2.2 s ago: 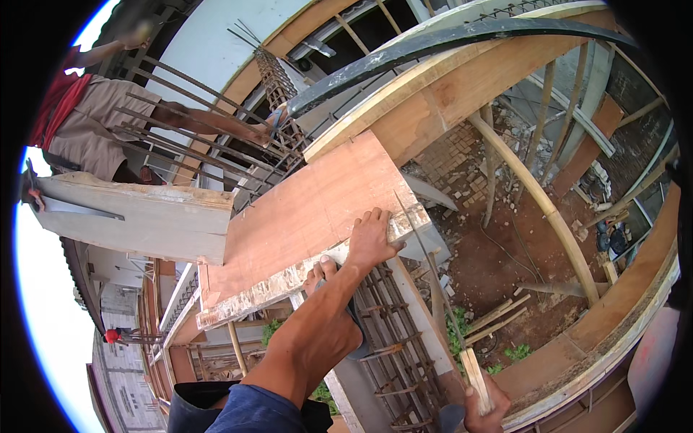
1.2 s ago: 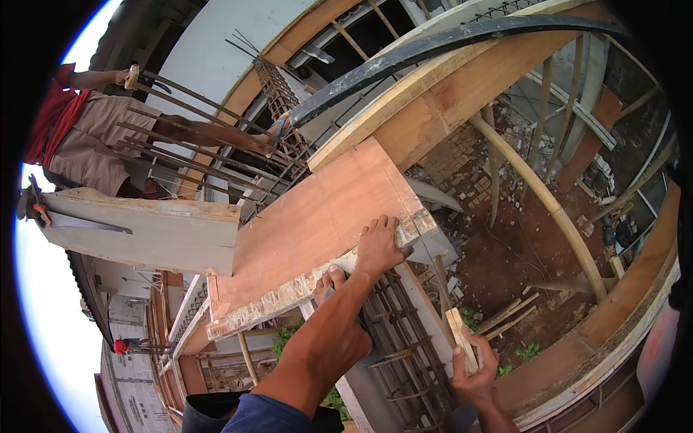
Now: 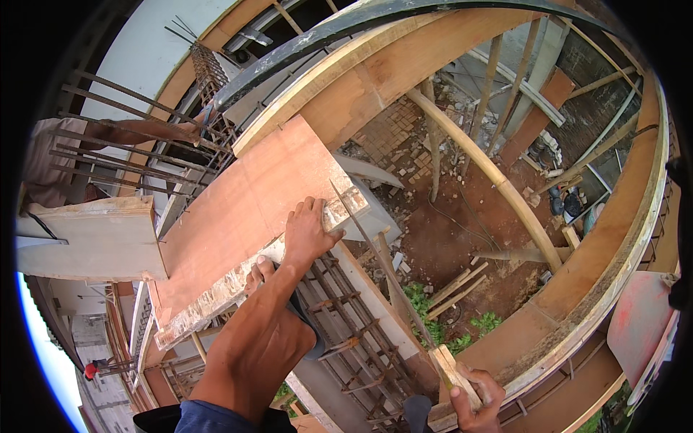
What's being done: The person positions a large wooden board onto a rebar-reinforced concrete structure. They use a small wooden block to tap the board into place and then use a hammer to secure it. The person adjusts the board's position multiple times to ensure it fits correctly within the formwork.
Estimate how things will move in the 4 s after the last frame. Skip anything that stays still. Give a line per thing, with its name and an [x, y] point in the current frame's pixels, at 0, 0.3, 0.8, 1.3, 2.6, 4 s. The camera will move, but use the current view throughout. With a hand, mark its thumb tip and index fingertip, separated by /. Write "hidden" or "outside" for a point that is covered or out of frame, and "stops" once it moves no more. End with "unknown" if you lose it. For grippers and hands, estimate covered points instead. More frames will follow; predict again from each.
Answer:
hand saw with pale wooden handle: [417, 319] [391, 278] [377, 263] [381, 268] [392, 259] [379, 272]
right hand: [440, 359]/[442, 340] [405, 319]/[411, 305] [399, 317]/[404, 299] [410, 325]/[414, 307] [421, 318]/[427, 302] [410, 333]/[414, 315]

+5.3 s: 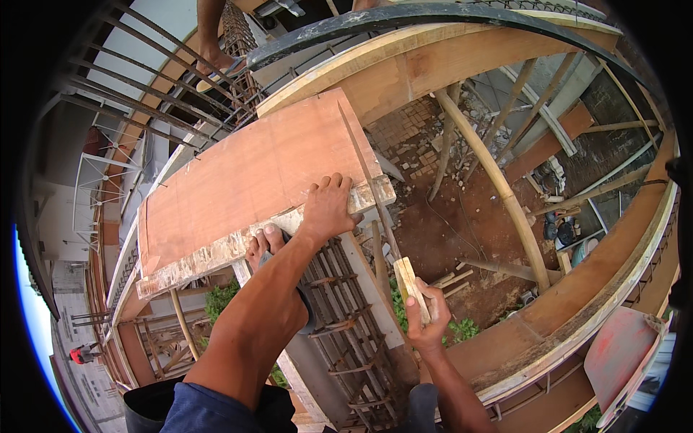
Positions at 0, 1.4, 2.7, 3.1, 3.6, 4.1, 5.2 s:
hand saw with pale wooden handle: [393, 244] [415, 287] [409, 274] [407, 281] [394, 285] [403, 276] [394, 276]
left hand: [357, 218]/[346, 186] [358, 214]/[347, 183] [346, 217]/[344, 181] [350, 218]/[345, 180] [355, 224]/[345, 190] [352, 217]/[340, 183] [332, 203]/[319, 164]
right hand: [408, 309]/[414, 297] [427, 346]/[438, 331] [435, 349]/[443, 335] [417, 340]/[428, 326] [402, 356]/[414, 339] [414, 343]/[426, 328] [419, 352]/[424, 325]

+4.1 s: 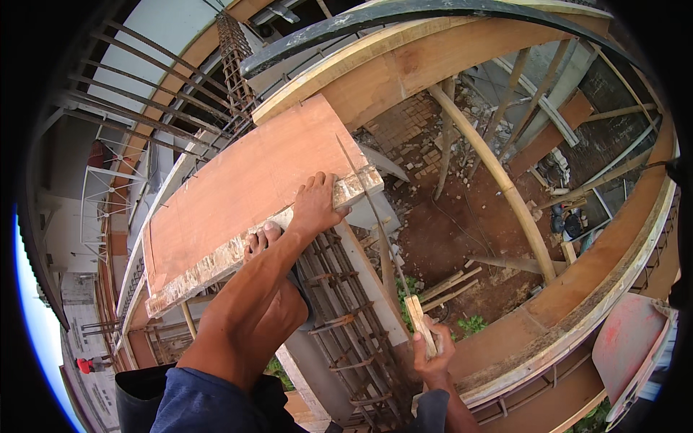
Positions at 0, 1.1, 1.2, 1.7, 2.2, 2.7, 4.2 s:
hand saw with pale wooden handle: [398, 271] [386, 268] [387, 258] [371, 247] [379, 294] [387, 287] [388, 297]
reddish plywood board with edge batten: [257, 200] [249, 185] [244, 179] [238, 194] [240, 204] [242, 205] [246, 208]
left hand: [348, 215]/[335, 182] [325, 201]/[311, 164] [321, 191]/[303, 155] [322, 194]/[305, 162] [326, 233]/[322, 198] [332, 228]/[320, 197] [332, 218]/[319, 189]
right hand: [412, 337]/[424, 322] [415, 345]/[419, 317] [415, 328]/[418, 296] [407, 327]/[408, 292] [401, 367]/[407, 341] [426, 365]/[434, 334] [405, 358]/[413, 332]

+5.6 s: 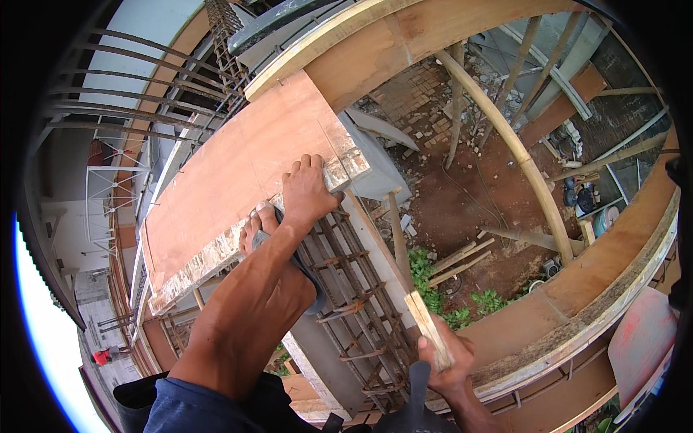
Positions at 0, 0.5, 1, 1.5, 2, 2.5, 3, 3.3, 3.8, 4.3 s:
hand saw with pale wooden handle: [401, 276] [410, 297] [416, 303] [393, 268] [386, 266] [386, 248] [393, 246] [385, 255] [402, 244] [414, 303]
reddish plywood board with edge batten: [249, 184] [248, 188] [246, 188] [241, 191] [240, 191] [237, 189] [250, 189] [237, 192] [244, 189] [245, 187]
right hand: [424, 342]/[431, 319] [423, 344]/[433, 317] [428, 351]/[435, 324] [406, 327]/[419, 295] [402, 320]/[412, 295] [403, 307]/[412, 278] [433, 333]/[440, 310] [398, 312]/[407, 288] [428, 313]/[434, 293] [435, 358]/[444, 329]

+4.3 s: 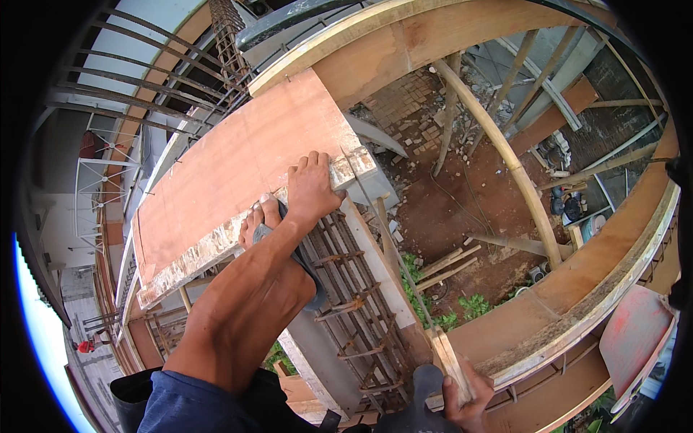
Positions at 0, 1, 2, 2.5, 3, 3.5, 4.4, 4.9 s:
hand saw with pale wooden handle: [417, 298] [395, 245] [389, 260] [388, 251] [389, 247] [415, 305] [383, 257] [404, 263]
reddish plywood board with edge batten: [246, 182] [240, 179] [245, 179] [245, 180] [246, 178] [251, 178] [230, 173] [240, 170]
right hand: [439, 351]/[447, 322] [414, 315]/[424, 286] [407, 334]/[418, 304] [411, 317]/[415, 286] [406, 305]/[411, 285] [439, 380]/[445, 356] [403, 308]/[408, 287] [437, 302]/[440, 281]

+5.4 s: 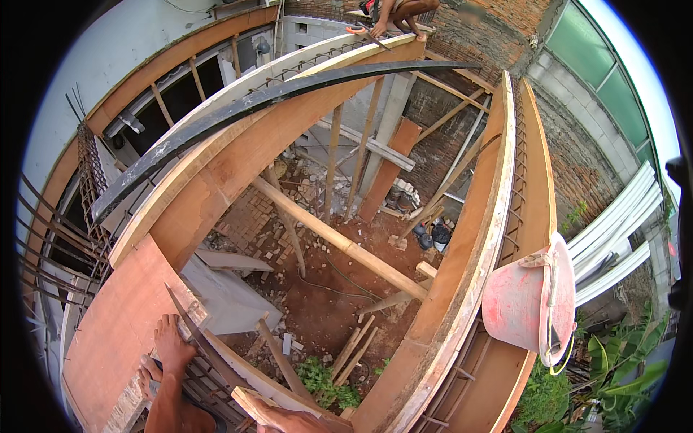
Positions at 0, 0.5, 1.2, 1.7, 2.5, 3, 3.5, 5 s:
hand saw with pale wooden handle: [227, 375] [246, 382] [247, 382] [249, 380] [246, 385] [242, 378] [254, 380] [260, 388]
reddish plywood board with edge batten: [125, 332] [126, 341] [127, 343] [127, 343] [131, 343] [131, 344] [132, 342] [126, 347]
right hand: [270, 429]/[254, 394] [285, 418]/[283, 404] [289, 430]/[287, 409] [295, 430]/[286, 402] outside/[283, 410] [275, 416]/[267, 390] [290, 413]/[287, 393] [306, 429]/[300, 407]

